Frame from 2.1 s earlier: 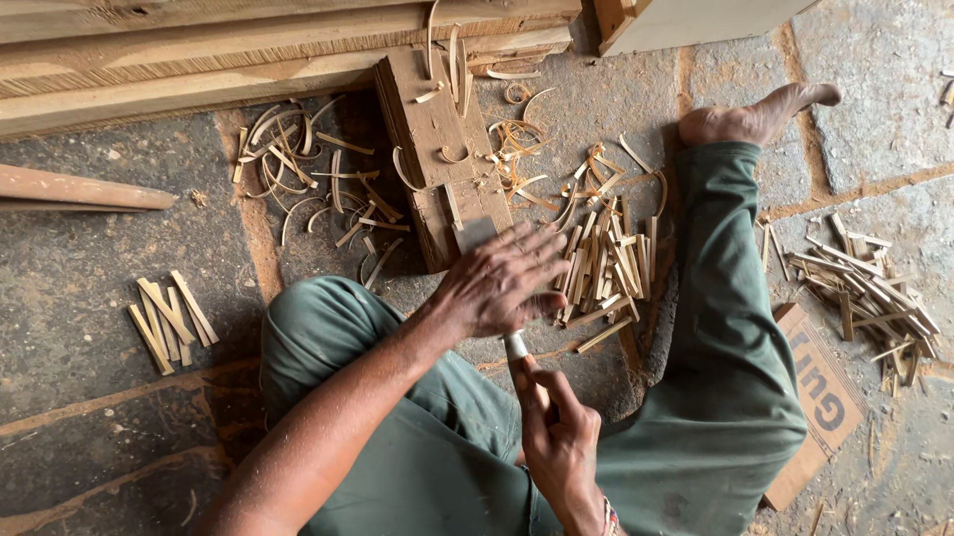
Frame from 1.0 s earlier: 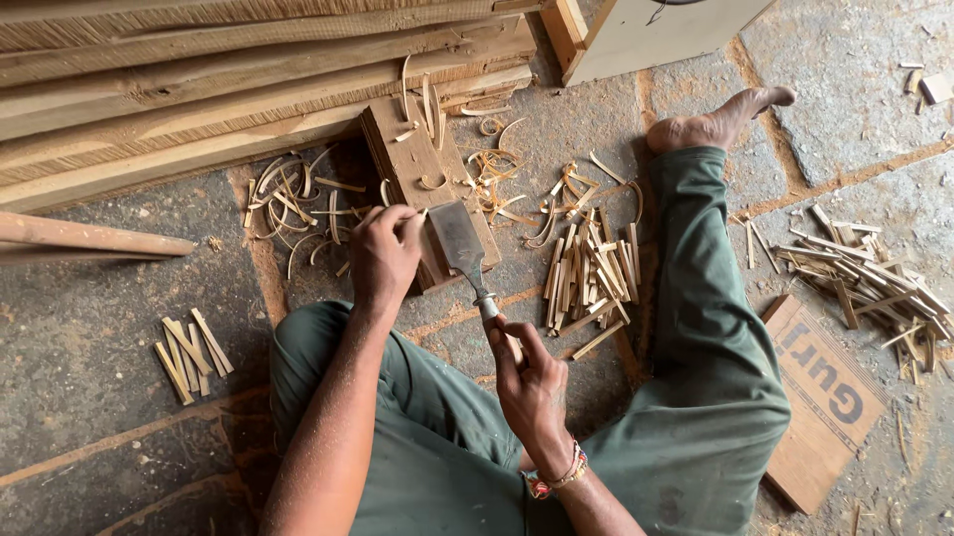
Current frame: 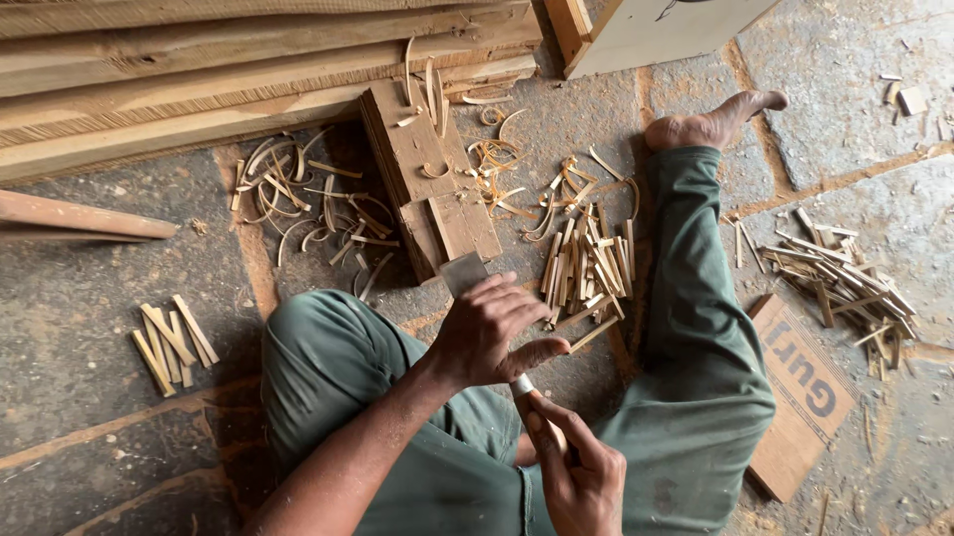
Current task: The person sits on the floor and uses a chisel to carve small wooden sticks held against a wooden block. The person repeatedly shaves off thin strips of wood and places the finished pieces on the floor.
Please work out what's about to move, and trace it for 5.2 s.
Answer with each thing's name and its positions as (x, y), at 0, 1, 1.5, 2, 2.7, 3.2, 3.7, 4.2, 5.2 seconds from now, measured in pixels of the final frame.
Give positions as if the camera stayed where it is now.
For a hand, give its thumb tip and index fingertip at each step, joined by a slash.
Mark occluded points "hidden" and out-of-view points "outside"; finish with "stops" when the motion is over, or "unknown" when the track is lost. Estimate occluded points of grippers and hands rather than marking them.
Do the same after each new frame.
wide chisel with wooden handle: (513, 369) (499, 350) (480, 298) (466, 282) (503, 305) (500, 307) (505, 315) (511, 365) (478, 294)
small thin wooden stick: (441, 228) (441, 228) (441, 228) (423, 194) (429, 213) (426, 227) (431, 229) (436, 230) hidden
left hand: (562, 354)/(544, 317) (547, 324)/(545, 271) (526, 272)/(527, 218) (409, 193)/(406, 190) (442, 223)/(425, 230) (430, 224)/(419, 234) (482, 247)/(477, 241) (553, 339)/(525, 326) (514, 254)/(517, 205)
right hand: (538, 422)/(537, 396) (518, 403)/(515, 395) (499, 342)/(494, 338) (478, 327)/(476, 325) (519, 353)/(519, 336) (515, 353)/(516, 338) (528, 372)/(527, 348) (537, 416)/(534, 390) (499, 343)/(496, 337)

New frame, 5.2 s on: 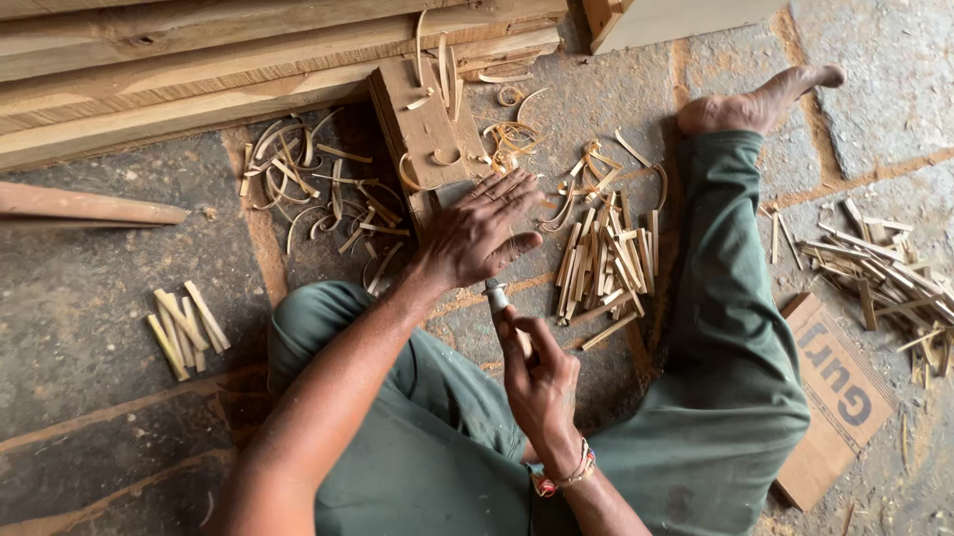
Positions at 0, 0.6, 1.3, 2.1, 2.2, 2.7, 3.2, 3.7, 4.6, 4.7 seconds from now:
wide chisel with wooden handle: (492, 283) (521, 305) (512, 304) (511, 304) (513, 305) (521, 359) (514, 362) (503, 340) (524, 333) (522, 350)
left hand: (530, 243)/(535, 189) (452, 212)/(437, 213) (438, 213)/(429, 221) (435, 210)/(430, 217) (435, 208)/(431, 215) (557, 346)/(539, 317) (553, 334)/(542, 307) (541, 302)/(540, 258) (556, 326)/(549, 284) (559, 340)/(549, 303)
right hand: (512, 334)/(510, 327) (537, 358)/(540, 336) (527, 355)/(528, 335) (526, 357)/(528, 338) (528, 357)/(529, 337) (542, 411)/(543, 383) (536, 415)/(536, 390) (523, 390)/(520, 382) (550, 389)/(548, 368) (544, 406)/(544, 380)

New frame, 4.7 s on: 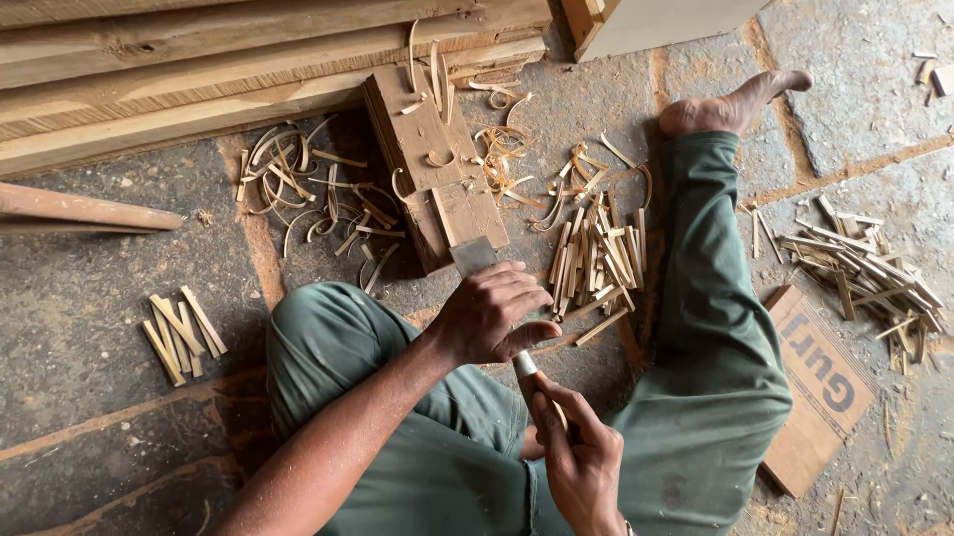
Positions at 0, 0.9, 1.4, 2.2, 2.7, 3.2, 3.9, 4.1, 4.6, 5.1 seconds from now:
wide chisel with wooden handle: (517, 350) (484, 282) (531, 313) (518, 317) (516, 316) (518, 318) (521, 357) (521, 354) (500, 312) (480, 280)
small thin wooden stick: (444, 217) (444, 217) (444, 217) (459, 206) (443, 198) (438, 225) (443, 211) stops
left hand: (554, 337)/(542, 303) (521, 234)/(521, 192) (543, 272)/(537, 247) (454, 209)/(448, 203) (442, 212)/(435, 212) (430, 200)/(418, 206) (556, 338)/(529, 317) (555, 329)/(538, 309) (534, 286)/(541, 235) (519, 236)/(519, 189)
right hand: (541, 405)/(540, 379) (504, 326)/(502, 320) (555, 367)/(553, 348) (533, 366)/(533, 348) (531, 366)/(531, 348) (536, 369)/(536, 351) (549, 407)/(547, 379) (551, 409)/(548, 391) (524, 363)/(521, 356) (499, 325)/(499, 318)

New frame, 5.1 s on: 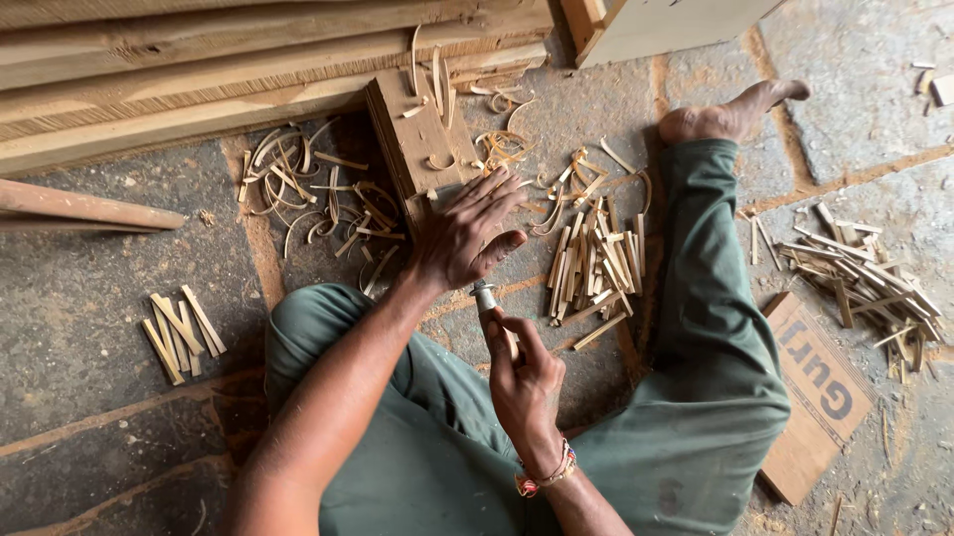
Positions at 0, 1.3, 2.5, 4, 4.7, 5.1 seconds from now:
wide chisel with wooden handle: (480, 283) (485, 320) (510, 362) (518, 356) (506, 341) (480, 279)
small thin wooden stick: (432, 198) (400, 221) (441, 223) stops
left hand: (519, 240)/(520, 193) (393, 211)/(376, 226) (551, 334)/(533, 318) (559, 341)/(527, 326) (548, 309)/(553, 263) (524, 238)/(530, 193)
right hand: (498, 328)/(498, 321) (505, 377)/(500, 359) (537, 414)/(537, 396) (547, 410)/(546, 382) (528, 394)/(525, 387) (504, 323)/(494, 316)

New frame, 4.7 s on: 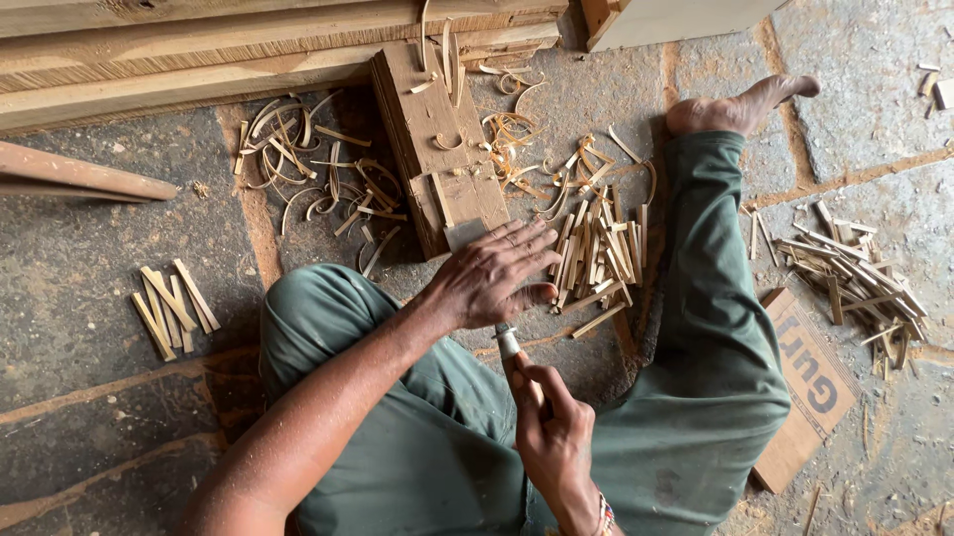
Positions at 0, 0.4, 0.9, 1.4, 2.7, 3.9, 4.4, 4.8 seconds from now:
wide chisel with wooden handle: (502, 328) (479, 265) (521, 268) (496, 286) (498, 291) (521, 351) (514, 348) (496, 310)
small thin wooden stick: (443, 201) (443, 201) (396, 180) (419, 187) (435, 209) (448, 197) stops
left hand: (546, 297)/(551, 251) (525, 224)/(532, 179) (395, 169)/(386, 169) (421, 196)/(413, 198) (428, 189)/(417, 192) (562, 330)/(535, 319) (559, 326)/(552, 291) (534, 290)/(533, 252)
right hand: (522, 380)/(520, 373) (501, 309)/(492, 302) (534, 322)/(534, 301) (512, 335)/(512, 319) (515, 341)/(515, 324) (547, 402)/(544, 372) (536, 400)/(533, 386) (515, 362)/(511, 355)

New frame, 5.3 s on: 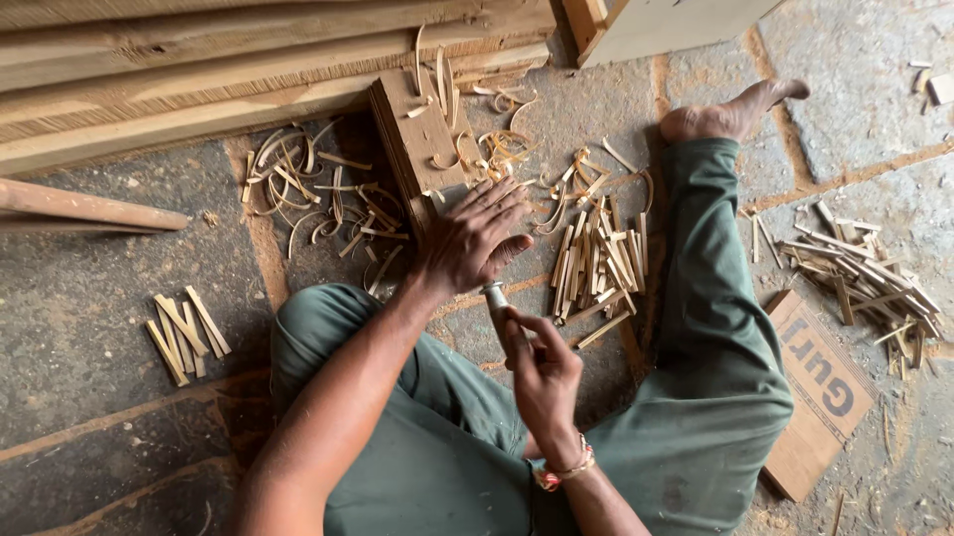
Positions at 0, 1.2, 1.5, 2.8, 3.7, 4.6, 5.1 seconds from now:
wide chisel with wooden handle: (489, 283) (501, 353) (495, 325) (492, 283) (489, 271) stops
small thin wooden stick: (437, 201) (437, 201) (437, 201) (456, 206) (109, 325) (133, 316) (136, 314)
left hand: (526, 244)/(526, 205) (548, 324)/(538, 277) (539, 295)/(534, 249) (431, 225)/(424, 228) (122, 319)/(114, 320) (152, 315)/(131, 315) (164, 298)/(141, 310)
right hand: (513, 328)/(508, 312) (524, 401)/(518, 388) (517, 371)/(512, 366) (510, 328)/(509, 311) (483, 318)/(508, 295) stops

